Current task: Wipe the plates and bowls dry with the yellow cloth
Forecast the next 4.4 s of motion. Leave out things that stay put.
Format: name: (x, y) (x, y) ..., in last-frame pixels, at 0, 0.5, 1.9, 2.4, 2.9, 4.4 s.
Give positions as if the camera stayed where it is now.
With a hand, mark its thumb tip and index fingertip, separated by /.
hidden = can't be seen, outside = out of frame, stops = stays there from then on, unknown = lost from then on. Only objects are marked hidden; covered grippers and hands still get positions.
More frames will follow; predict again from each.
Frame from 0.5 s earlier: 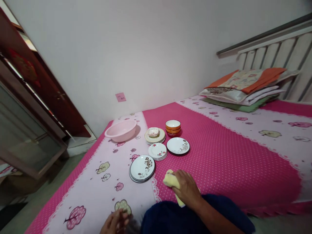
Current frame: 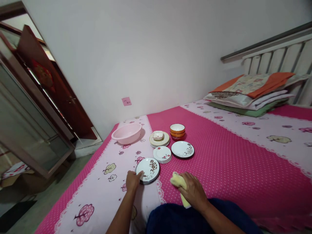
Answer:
yellow cloth: (180, 185) (180, 183) (181, 181) (183, 175) hidden (186, 184)
white plate with dark brown flowers: (148, 170) hidden (155, 151) (157, 149) stops
right hand: (180, 184)/(179, 179) (178, 182)/(179, 178) (182, 179)/(180, 176) (181, 173)/(182, 173) unknown

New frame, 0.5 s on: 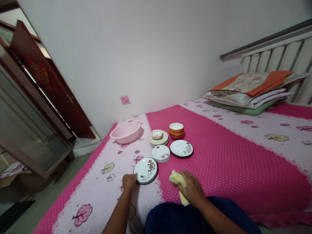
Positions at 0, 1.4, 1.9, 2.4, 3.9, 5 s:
yellow cloth: (178, 182) (180, 180) (182, 175) hidden (185, 183) (185, 177)
right hand: (177, 181)/(178, 177) (181, 178)/(179, 176) (180, 172)/(181, 172) unknown

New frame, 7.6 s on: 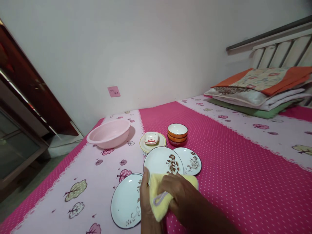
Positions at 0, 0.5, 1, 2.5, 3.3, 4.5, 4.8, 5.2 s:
yellow cloth: (165, 192) (201, 161) (186, 163) (169, 204) (170, 197) (165, 161) (150, 183) (147, 182)
white plate with dark brown flowers: (163, 167) (180, 192) (179, 189) (155, 168) (157, 165) (149, 172) (141, 173) (160, 169)
left hand: (150, 166)/(159, 170) (168, 175)/(168, 172) (166, 170)/(165, 168) (139, 168)/(137, 166) (142, 166)/(143, 160) (125, 172)/(141, 159) (118, 178)/(136, 164) (145, 175)/(151, 166)
right hand: (172, 198)/(161, 198) (202, 155)/(195, 153) (180, 159)/(178, 162) (160, 180)/(157, 168) (165, 180)/(160, 163) (172, 171)/(160, 158) (157, 190)/(146, 179) (153, 189)/(141, 178)

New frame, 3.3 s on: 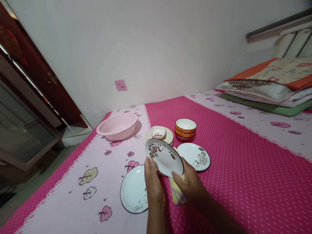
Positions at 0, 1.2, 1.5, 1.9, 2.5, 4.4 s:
yellow cloth: (177, 189) (173, 154) (158, 174) (156, 172) (180, 158) (173, 160)
white plate with dark brown flowers: (164, 158) (156, 164) (149, 164) (168, 162) (160, 164) (185, 179)
left hand: (150, 157)/(151, 152) (134, 163)/(148, 151) (127, 168)/(144, 156) (153, 166)/(158, 158) (135, 165)/(148, 153) (163, 162)/(172, 153)
right hand: (173, 172)/(168, 156) (180, 164)/(168, 151) (166, 181)/(154, 170) (162, 179)/(150, 169) (184, 164)/(175, 150) (179, 167)/(165, 157)

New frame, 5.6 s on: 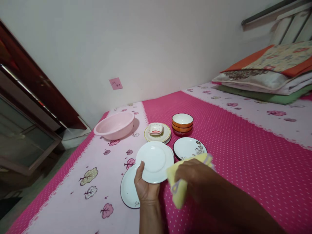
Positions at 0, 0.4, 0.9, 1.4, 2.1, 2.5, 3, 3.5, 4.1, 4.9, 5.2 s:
yellow cloth: hidden (194, 180) (182, 175) (203, 160) (180, 193) (210, 175) (214, 178) (230, 177) (224, 175) (226, 175) (227, 176)
white plate with dark brown flowers: (155, 162) (153, 161) (164, 153) (165, 158) (158, 150) (175, 152) (181, 144) (199, 151) (194, 150) (190, 149) (190, 149)
left hand: (144, 162)/(148, 153) (142, 164)/(145, 156) (149, 153)/(154, 148) (152, 158)/(153, 149) (150, 156)/(151, 149) (169, 158)/(166, 157) (183, 156)/(181, 154) (228, 189)/(217, 171) (218, 180)/(205, 166) (211, 177)/(196, 162) (216, 181)/(209, 188)

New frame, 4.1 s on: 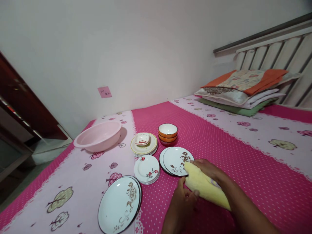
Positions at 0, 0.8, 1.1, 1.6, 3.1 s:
yellow cloth: (205, 185) (207, 186) (209, 186) (211, 189) (181, 206)
left hand: (199, 191)/(189, 177) (194, 188)/(181, 173) (197, 192)/(192, 201) (182, 184)/(181, 191) unknown
right hand: (189, 162)/(191, 170) (191, 161)/(198, 167) (196, 161)/(203, 168) (208, 184)/(198, 172) (180, 193)/(175, 191)

